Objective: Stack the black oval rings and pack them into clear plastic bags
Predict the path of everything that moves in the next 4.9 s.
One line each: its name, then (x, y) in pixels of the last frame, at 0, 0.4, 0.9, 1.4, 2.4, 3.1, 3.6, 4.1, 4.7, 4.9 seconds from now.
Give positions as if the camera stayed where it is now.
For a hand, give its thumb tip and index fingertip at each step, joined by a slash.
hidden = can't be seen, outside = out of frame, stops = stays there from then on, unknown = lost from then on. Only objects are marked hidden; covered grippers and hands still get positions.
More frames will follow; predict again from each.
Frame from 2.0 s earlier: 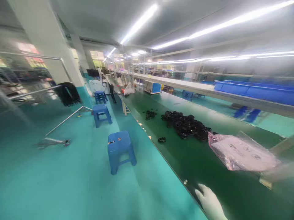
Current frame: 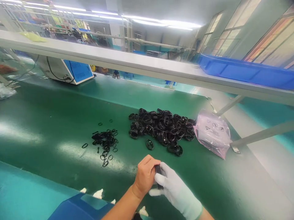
black oval coil: (158, 175) (161, 169) (141, 146) stops
black oval coil: (178, 150) (178, 150) (178, 150) (178, 153) (178, 160) (166, 160) (163, 156) stops
left hand: (155, 166)/(162, 165) (156, 166)/(161, 160) (138, 150)/(138, 149) (166, 153)/(167, 153) (171, 156)/(179, 153) (165, 152)/(168, 152) (164, 155)/(162, 156) (165, 156)/(164, 158) (157, 155)/(165, 153) (158, 154)/(163, 150)
right hand: (157, 175)/(153, 167) (162, 175)/(156, 166) (185, 165)/(182, 160) unknown

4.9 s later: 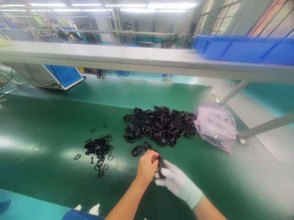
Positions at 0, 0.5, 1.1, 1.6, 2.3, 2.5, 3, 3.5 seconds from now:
black oval coil: (161, 167) (161, 166) (161, 166) (162, 168) (163, 171) (164, 171) (170, 158) (168, 148)
left hand: (155, 161)/(161, 156) (156, 158)/(160, 156) (158, 164)/(161, 159) (157, 162)/(158, 159) (157, 167)/(158, 166) (153, 167)/(155, 160) (151, 167)/(150, 166) (167, 152)/(166, 152)
right hand: (162, 170)/(157, 163) (164, 164)/(159, 162) (162, 171)/(162, 157) (163, 178)/(159, 163) (163, 179)/(159, 167) (162, 180)/(160, 167) (171, 164)/(171, 153) (196, 159)/(196, 151)

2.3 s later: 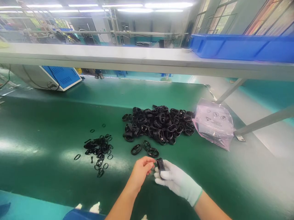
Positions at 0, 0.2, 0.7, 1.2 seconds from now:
black oval coil: (161, 168) (162, 168) (168, 156) (167, 146)
left hand: (156, 165)/(157, 164) (152, 164)/(154, 158) (150, 165)/(150, 164) (166, 151)/(165, 150)
right hand: (162, 176)/(158, 164) (161, 177)/(159, 165) (170, 162)/(170, 151) (195, 156)/(195, 149)

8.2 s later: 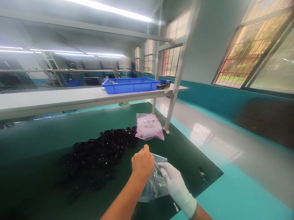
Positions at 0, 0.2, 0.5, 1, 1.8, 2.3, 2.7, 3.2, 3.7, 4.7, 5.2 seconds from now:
clear plastic bag: (152, 180) (143, 178) (151, 179) (151, 183) (153, 173) (153, 178) (158, 172) (160, 180) (164, 171) (161, 171) (147, 178)
left hand: (147, 155)/(148, 154) (146, 154)/(146, 153) (150, 155)/(150, 156) (143, 172)/(142, 164) (145, 172)/(143, 161) (146, 171)/(143, 161) unknown
right hand: (163, 171)/(157, 167) (164, 173)/(161, 165) (162, 173)/(161, 165) (174, 176)/(172, 175) (164, 191)/(159, 185) unknown

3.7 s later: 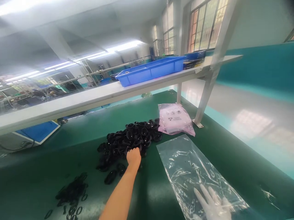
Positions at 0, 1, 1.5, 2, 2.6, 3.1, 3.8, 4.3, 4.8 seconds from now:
black oval coil: (111, 177) (111, 177) (111, 177) (111, 177) (111, 177) (111, 182) (115, 194) (133, 197) (139, 194)
clear plastic bag: (195, 177) (192, 176) (175, 182) stops
black oval coil: hidden (179, 151) (175, 156) stops
black oval coil: hidden hidden hidden (126, 179) (106, 200) (129, 201) (135, 194) (136, 195) (140, 192)
left hand: (138, 153)/(137, 153) (179, 157)/(178, 149) (136, 147)/(135, 144) (127, 187)/(127, 179) (105, 193)/(114, 186) (105, 191)/(108, 177) (107, 207)/(117, 185) (133, 212)/(132, 186) (123, 181)/(127, 172)
right hand: (199, 211)/(195, 190) (192, 214)/(188, 191) unknown

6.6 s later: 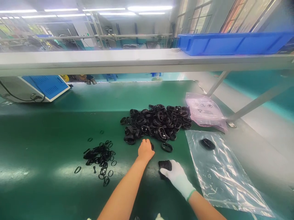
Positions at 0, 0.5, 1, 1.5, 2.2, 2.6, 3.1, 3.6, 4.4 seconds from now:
black oval coil: (167, 169) (166, 169) (164, 169) (165, 168) (165, 168) (164, 166) (163, 165) (163, 164) (165, 165)
black oval coil: (170, 167) (170, 167) (168, 168) (168, 166) (169, 166) (168, 165) (167, 163) (166, 162) (169, 163)
black oval coil: (151, 146) (155, 170) (152, 172) (155, 169) (155, 170) (153, 168) (153, 169) (153, 169) (155, 164)
black oval coil: hidden hidden (130, 135) (150, 169) (152, 171) (154, 169) (153, 168) (153, 166) (158, 168)
left hand: (152, 153)/(149, 142) (160, 184)/(158, 162) (138, 137)/(135, 137) (141, 170)/(148, 169) (152, 184)/(151, 161) (155, 184)/(154, 162) (166, 142)/(162, 133) (156, 183)/(156, 160) (161, 180)/(159, 159)

